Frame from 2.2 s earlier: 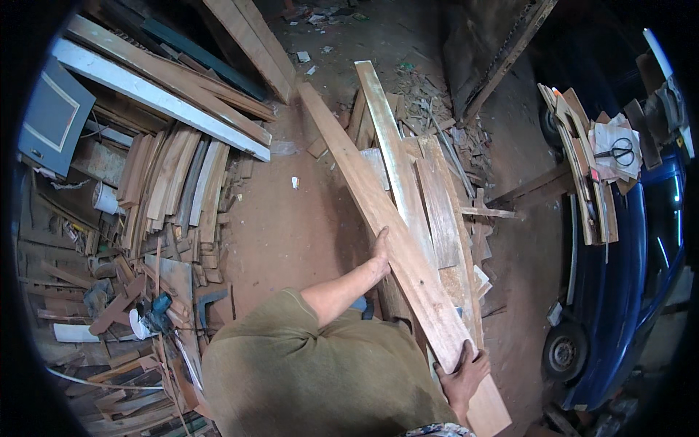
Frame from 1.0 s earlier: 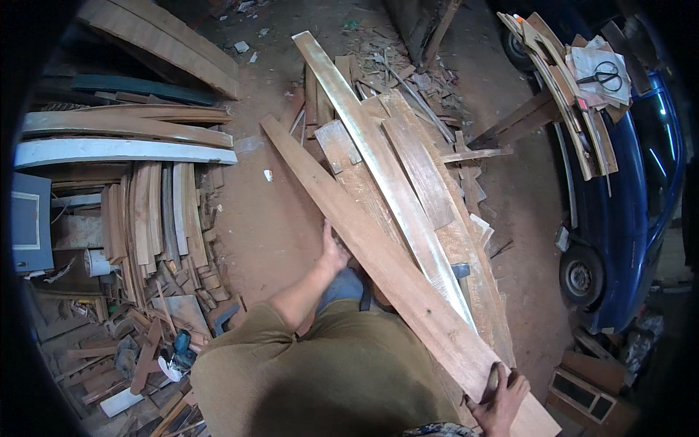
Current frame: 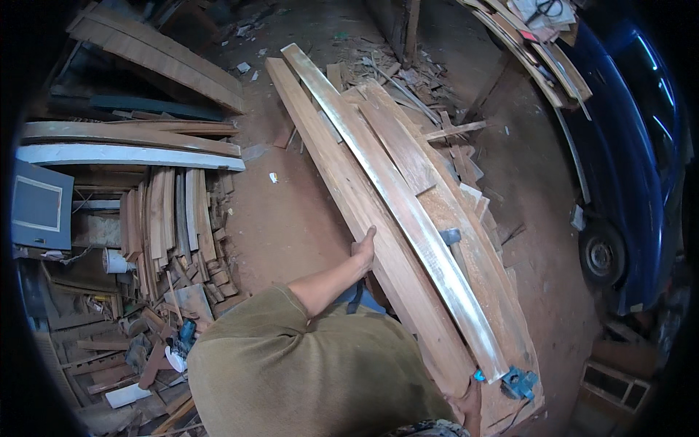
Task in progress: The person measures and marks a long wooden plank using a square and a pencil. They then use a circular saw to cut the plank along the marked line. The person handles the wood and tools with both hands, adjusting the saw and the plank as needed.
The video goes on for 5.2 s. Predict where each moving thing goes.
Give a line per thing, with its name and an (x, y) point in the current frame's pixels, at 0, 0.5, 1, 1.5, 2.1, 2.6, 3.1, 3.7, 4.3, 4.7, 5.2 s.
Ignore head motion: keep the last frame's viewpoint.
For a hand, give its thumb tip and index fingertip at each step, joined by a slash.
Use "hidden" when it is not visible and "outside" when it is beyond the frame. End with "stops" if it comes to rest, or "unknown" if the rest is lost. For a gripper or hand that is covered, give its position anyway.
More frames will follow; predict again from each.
long bare wooden plank: (379, 238) (391, 233) (375, 221) (374, 208) stops
long plank with worn white paint: (410, 213) (410, 213) (404, 211) (415, 201) (415, 172) (406, 166) (385, 179) (325, 70) (271, 27) (195, 19) (135, 66)
left hand: (373, 228)/(364, 243) (404, 232)/(367, 236) (372, 227)/(356, 228) (382, 166)/(396, 176) (369, 135)/(406, 137) (365, 125)/(387, 136) (311, 164)/(356, 153) (252, 117)/(244, 112) (220, 90)/(215, 85) (177, 69)/(171, 79) (160, 102)/(159, 113)
right hand: (447, 398)/(473, 374) (451, 347)/(469, 331) (441, 307)/(469, 277) (472, 320)/(500, 273) (480, 325)/(504, 304) (514, 351)/(557, 379) (536, 330)/(589, 359) outside outside outside (103, 57)/(105, 63)

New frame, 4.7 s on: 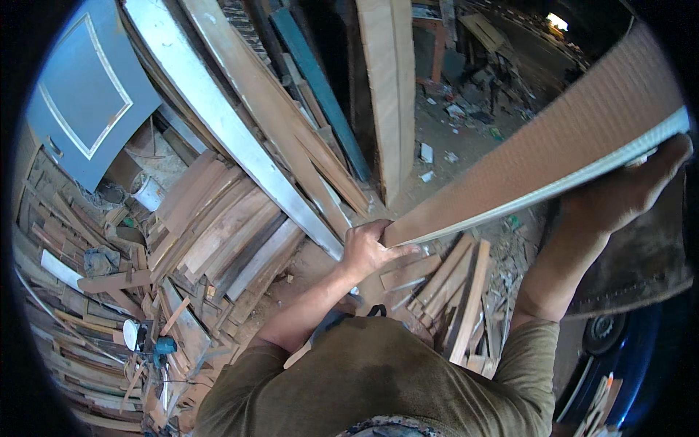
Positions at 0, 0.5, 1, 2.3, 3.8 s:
long plank with worn white paint: (502, 184) (343, 57) (250, 63) (199, 98) hidden
left hand: (417, 251)/(393, 229) (341, 190)/(324, 188) (277, 231)/(269, 237) (331, 337)/(340, 338) (255, 365)/(263, 360)
right hand: (677, 153)/(651, 100) (344, 23)/(334, 28) (263, 43)/(255, 55) (205, 102)/(214, 98) (214, 164)/(218, 153)

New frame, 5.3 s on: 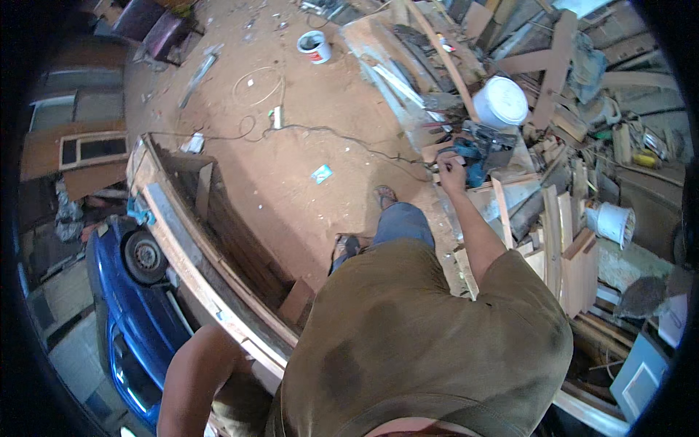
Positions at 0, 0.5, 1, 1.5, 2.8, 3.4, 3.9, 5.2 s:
teal and silver circular saw: (481, 153) (481, 153) (471, 149) (484, 159) (360, 254) (303, 266) (285, 263) (172, 217)
wooden saw guide fence with metal rod: hidden hidden hidden hidden (331, 192) (251, 226) (231, 230) (155, 232)
left hand: outside (266, 413)/(295, 420) (330, 367)/(353, 369) (282, 391)/(294, 390) (348, 233)/(346, 224) (285, 254)/(285, 244) (266, 255)/(269, 249) (169, 233)/(180, 230)
right hand: (441, 163)/(442, 162) (493, 160)/(487, 166) (492, 127)/(497, 138) (509, 136)/(505, 139) (391, 267)/(402, 223) (326, 275)/(328, 235) (304, 268)/(299, 232) (161, 200)/(159, 187)

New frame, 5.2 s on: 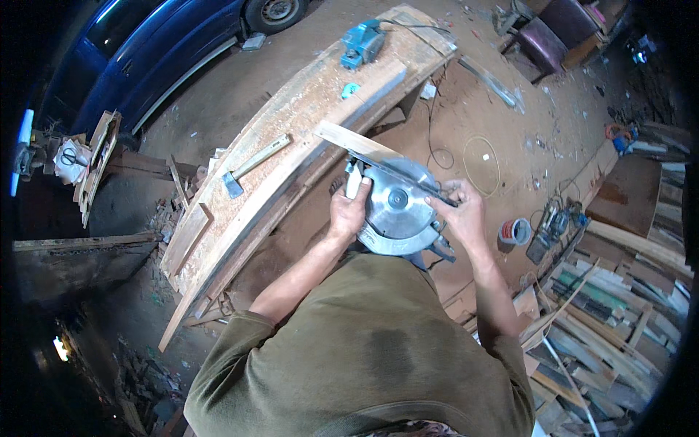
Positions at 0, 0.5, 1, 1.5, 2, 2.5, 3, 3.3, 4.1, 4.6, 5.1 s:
teal and silver circular saw: (398, 202) (290, 92) (292, 99) (295, 99) (299, 97) (303, 99) (301, 95) (291, 96) (296, 105) (294, 92) (344, 92)
wooden saw guide fence with metal rod: (366, 146) (250, 89) (257, 104) (260, 101) (254, 106) (259, 104) (256, 101) (256, 99) (256, 98) (274, 54) (338, 54)
left hand: (368, 181)/(367, 186) (265, 100)/(272, 103) (273, 105)/(278, 109) (279, 110)/(278, 125) (283, 78)/(275, 85) (288, 77)/(283, 76) (285, 77)/(284, 73) (258, 116)/(264, 119) (254, 117)/(273, 110) (255, 106)/(271, 101) (303, 98)/(318, 97)
right hand: (430, 200)/(445, 189) (311, 61)/(317, 50) (324, 101)/(330, 96) (311, 106)/(323, 107) (311, 110)/(325, 111) (315, 112)/(328, 112) (315, 111)/(327, 112) (327, 80)/(341, 83) (312, 70)/(317, 81) (310, 70)/(318, 71) (334, 90)/(345, 83)

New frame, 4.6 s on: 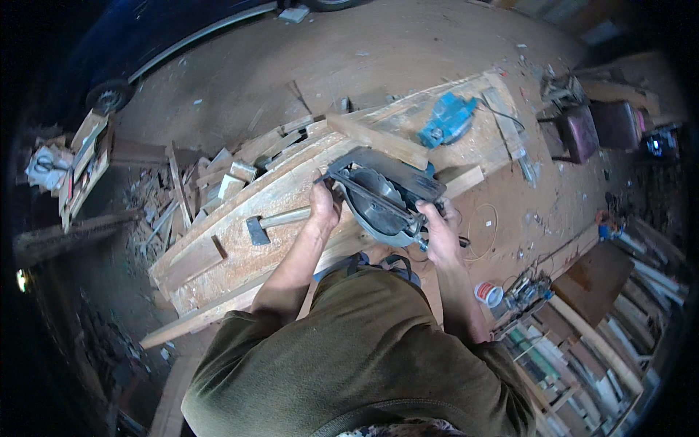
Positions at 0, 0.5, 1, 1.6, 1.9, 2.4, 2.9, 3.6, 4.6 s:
teal and silver circular saw: (382, 197) (433, 218) (423, 208) (424, 229) (416, 223) (395, 225) (402, 239) (397, 238) (386, 227)
wooden saw guide fence with metal rod: (378, 140) (451, 181) (468, 184) (473, 228) (466, 223) (450, 227) (451, 245) (446, 250) (422, 227)
left hand: (316, 171)/(337, 170) (377, 183)/(393, 187) (411, 153)/(417, 170) (435, 176)/(433, 190) (433, 174)/(430, 188) (419, 176)/(418, 188) (423, 203)/(416, 198) (373, 235)/(368, 209) (401, 161)/(401, 183)
right hand: (422, 203)/(427, 200) (438, 239)/(449, 231) (418, 264)/(415, 256) (463, 250)/(455, 250) (446, 239)/(430, 232) (429, 251)/(421, 250) (443, 229)/(434, 223) (440, 241)/(430, 234) (422, 227)/(423, 214)

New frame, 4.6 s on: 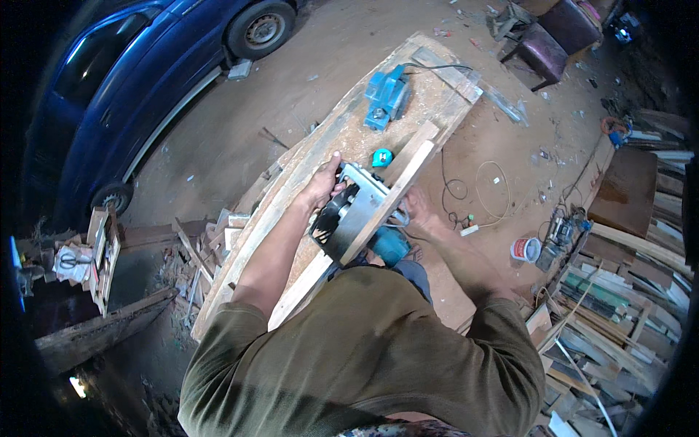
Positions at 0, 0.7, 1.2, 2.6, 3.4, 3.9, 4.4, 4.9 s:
teal and silver circular saw: (355, 216) (351, 215) (348, 211) (366, 209) (368, 211) (380, 228) (384, 233) (392, 226)
wooden saw guide fence with metal rod: (388, 202) (375, 198) (367, 193) (448, 187) (489, 147) (338, 203) (356, 195) (365, 195)
left hand: (339, 151)/(350, 171) (329, 152)/(340, 173) (326, 152)/(336, 171) (352, 159)/(351, 167) (360, 161)/(364, 168) (328, 159)/(364, 163) (339, 173)/(381, 179) (360, 185)/(384, 187)
right hand: (394, 203)/(391, 191) (384, 195)/(371, 192) (373, 205)/(368, 190) (436, 196)/(444, 185) (491, 158)/(482, 135) (348, 188)/(332, 181) (369, 193)/(357, 179) (463, 211)/(454, 208)

